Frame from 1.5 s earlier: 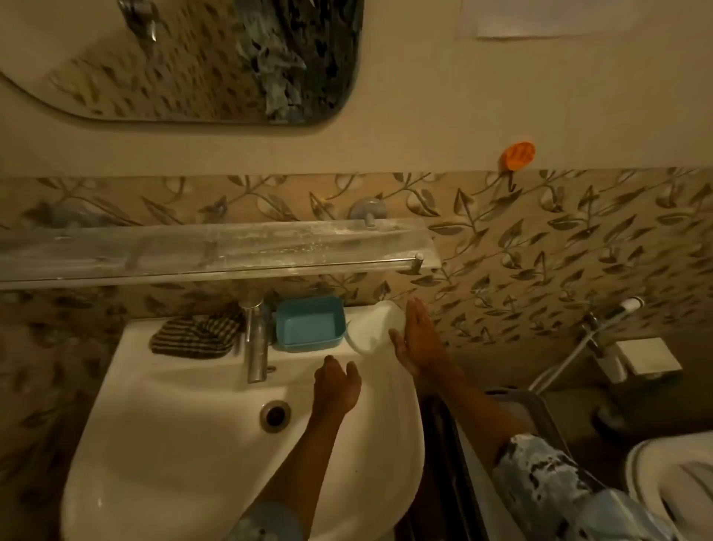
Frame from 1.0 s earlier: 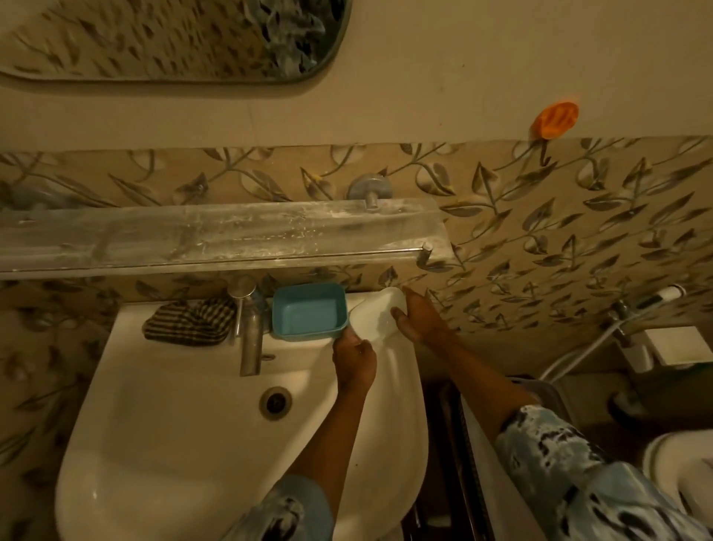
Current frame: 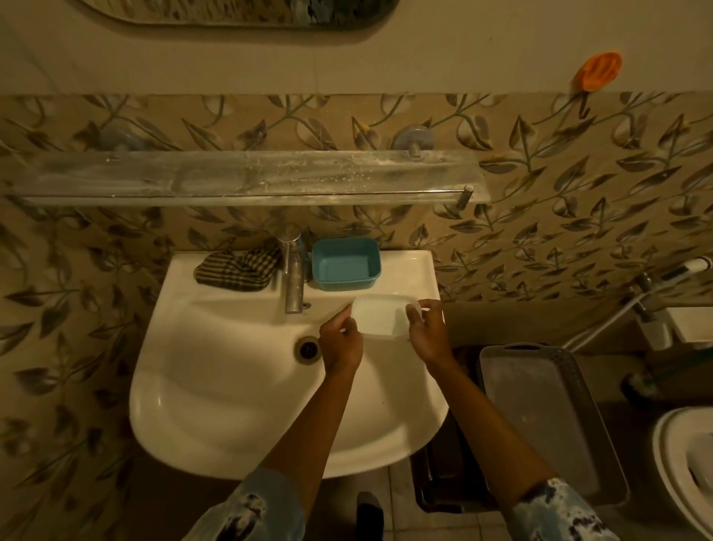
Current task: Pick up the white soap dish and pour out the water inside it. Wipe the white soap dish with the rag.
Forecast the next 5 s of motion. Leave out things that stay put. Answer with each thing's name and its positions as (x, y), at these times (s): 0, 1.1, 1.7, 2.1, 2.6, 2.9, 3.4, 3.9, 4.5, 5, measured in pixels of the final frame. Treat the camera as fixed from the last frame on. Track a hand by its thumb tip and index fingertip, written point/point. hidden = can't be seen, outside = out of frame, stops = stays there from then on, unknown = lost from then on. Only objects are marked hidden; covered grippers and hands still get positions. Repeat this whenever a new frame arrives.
white soap dish: (383, 316) (368, 345) (364, 336) (358, 316) (347, 307) (343, 303) (352, 322) (363, 340) (364, 328) (335, 334)
checkered rag: (238, 269) (238, 269) (238, 269) (238, 269) (238, 269) (238, 269) (238, 269) (238, 269) (235, 267) (260, 332)
left hand: (351, 319)/(352, 305) (305, 356)/(319, 347) (264, 378)/(269, 387) (273, 381)/(276, 381) (274, 384)/(280, 384) (275, 385)/(281, 386) (278, 384)/(286, 382) (270, 367)/(279, 360) (254, 281)/(250, 258) (248, 295)/(248, 296)
right hand: (408, 305)/(415, 304) (397, 328)/(384, 324) (389, 318)/(377, 311) (381, 303)/(368, 293) (366, 308)/(354, 290) (360, 309)/(349, 291) (356, 342)/(352, 322) (373, 336)/(372, 320) (393, 323)/(377, 320) (363, 332)/(343, 324)

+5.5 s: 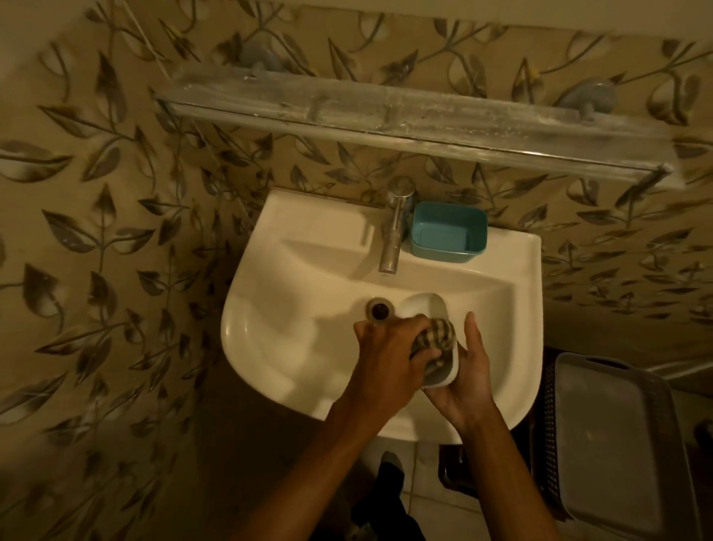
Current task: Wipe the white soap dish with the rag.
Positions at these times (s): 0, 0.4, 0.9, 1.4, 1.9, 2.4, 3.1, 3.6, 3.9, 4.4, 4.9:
white soap dish: (427, 338) (428, 359) (456, 344) (464, 335) (467, 339) (457, 351) (465, 348) (464, 347) (465, 358) (485, 321) (473, 331)
checkered rag: (432, 344) (435, 319) (450, 326) (448, 392) (458, 348) (460, 321) (435, 364) (462, 387) (462, 331) (448, 373) (461, 353)
left hand: (435, 342)/(434, 329) (429, 330)/(436, 309) (435, 353)/(442, 326) (462, 373)/(456, 379) (465, 318)/(467, 311) (446, 316)/(456, 302) (452, 306)/(456, 318) (462, 375)/(462, 366) (453, 322)/(451, 315) (440, 324)/(448, 318) (458, 313)/(436, 282)
right hand: (458, 316)/(406, 317) (453, 325)/(414, 323) (475, 319)/(455, 315) (491, 307)/(475, 284) (489, 317)/(452, 310) (484, 329)/(453, 318) (476, 332)/(466, 302) (489, 317)/(462, 309) (487, 324)/(469, 309) (496, 294)/(471, 288) (447, 317)/(436, 311)

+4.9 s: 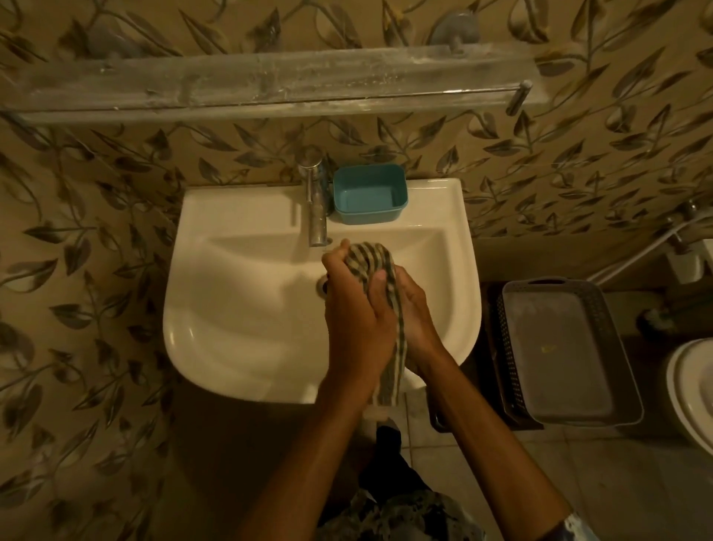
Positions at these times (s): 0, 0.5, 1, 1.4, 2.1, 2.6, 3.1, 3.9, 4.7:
white soap dish: (401, 280) (391, 292) (391, 325) (390, 320) (364, 305) (394, 331) (341, 306) (395, 285) (373, 321)
checkered rag: (381, 301) (371, 304) (359, 332) (359, 340) (329, 323) (367, 339) (331, 328) (364, 348) (355, 248)
left hand: (376, 265)/(350, 241) (365, 284)/(360, 268) (332, 286)/(348, 295) (335, 284)/(361, 303) (285, 271)/(313, 283) (340, 271)/(372, 295) (280, 287)/(323, 283) (334, 298)/(365, 312) (347, 225)/(342, 223)
right hand: (375, 273)/(367, 270) (405, 258)/(390, 272) (376, 259)/(389, 285) (367, 248)/(384, 273) (380, 262)/(383, 254) (405, 206)/(374, 228) (359, 278)/(343, 277) (387, 235)/(394, 276) (391, 283)/(360, 263)

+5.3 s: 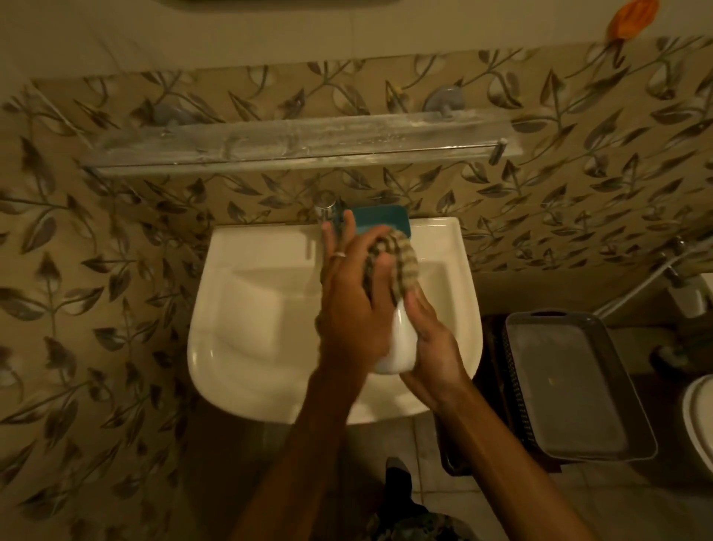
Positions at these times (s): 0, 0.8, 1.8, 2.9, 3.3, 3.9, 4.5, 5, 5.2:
white soap dish: (398, 326) (427, 323) (413, 335) (437, 325) (434, 338) (437, 346) (432, 333) (426, 325) (423, 330)
checkered rag: (392, 265) (331, 328) (404, 348) (425, 400) (419, 345) (435, 324) (406, 363) (415, 373) (419, 348)
left hand: (379, 251)/(379, 225) (293, 309)/(316, 283) (416, 355)/(418, 328) (442, 363)/(457, 362) (430, 319)/(427, 301) (425, 332)/(436, 314) (425, 315)/(427, 310) (422, 356)/(433, 349) (418, 347)/(423, 335)
right hand: (408, 291)/(383, 276) (434, 293)/(418, 283) (428, 304)/(400, 301) (451, 296)/(435, 272) (449, 307)/(423, 295) (454, 317)/(426, 311) (430, 299)/(418, 276) (430, 290)/(408, 285) (429, 293)/(406, 296)

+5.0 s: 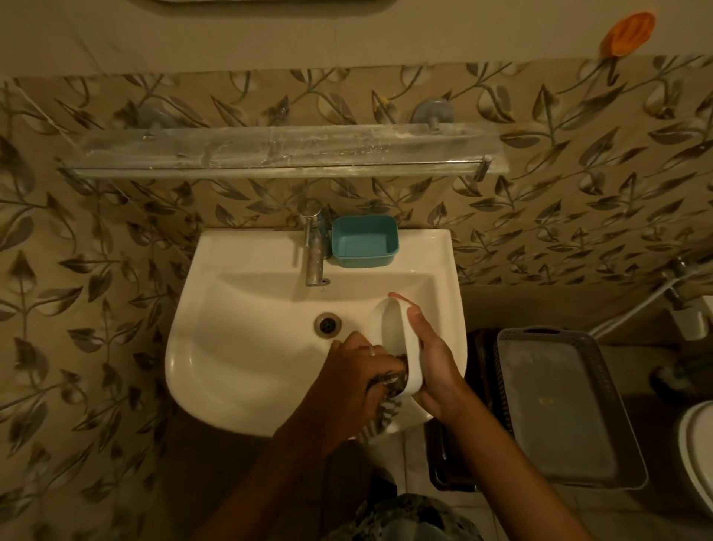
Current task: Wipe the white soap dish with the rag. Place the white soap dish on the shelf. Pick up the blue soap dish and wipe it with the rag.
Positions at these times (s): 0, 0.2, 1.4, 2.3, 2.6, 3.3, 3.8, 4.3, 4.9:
white soap dish: (403, 344) (401, 349) (394, 346) (222, 167) (224, 118) (233, 142) stops
checkered rag: (384, 396) (392, 369) (274, 219) (254, 234) (254, 234) (254, 234) (279, 235) (265, 247) (337, 263)
blue soap dish: (364, 241) (364, 241) (364, 241) (364, 241) (364, 241) (364, 241) (364, 241) (375, 260) (358, 313)
left hand: (393, 378)/(406, 372) (392, 367)/(398, 355) (263, 215)/(254, 205) (183, 183)/(156, 147) (191, 125)/(169, 102) (147, 152)/(140, 130) (278, 255)/(270, 223) (250, 243)/(250, 250) (351, 267)/(332, 249)
right hand: (407, 309)/(387, 301) (407, 311)/(384, 312) (414, 316)/(398, 318) (245, 194)/(271, 136) (243, 142)/(270, 97) (330, 155)/(326, 140) (377, 270)/(375, 236) (383, 250)/(386, 259) (353, 297)/(334, 284)

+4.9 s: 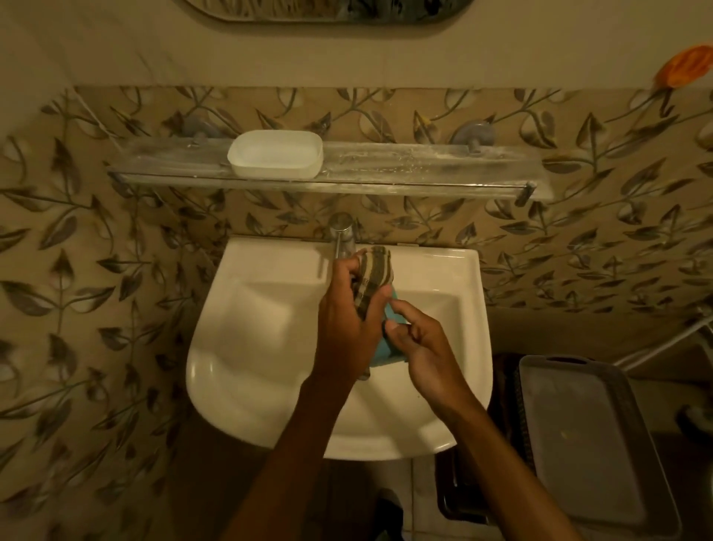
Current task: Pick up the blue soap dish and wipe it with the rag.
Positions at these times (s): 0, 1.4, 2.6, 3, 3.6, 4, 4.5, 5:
checkered rag: (373, 281) (387, 305) hidden hidden (392, 397) (336, 353) (326, 394) (360, 380)
blue soap dish: (388, 332) (390, 366) (397, 335) (401, 341) (407, 351) (375, 341) (371, 333) (367, 326)
left hand: (386, 286)/(369, 267) (379, 316)/(381, 290) unknown
right hand: (387, 317)/(368, 302) (390, 376)/(374, 327) (435, 294)/(407, 332) unknown

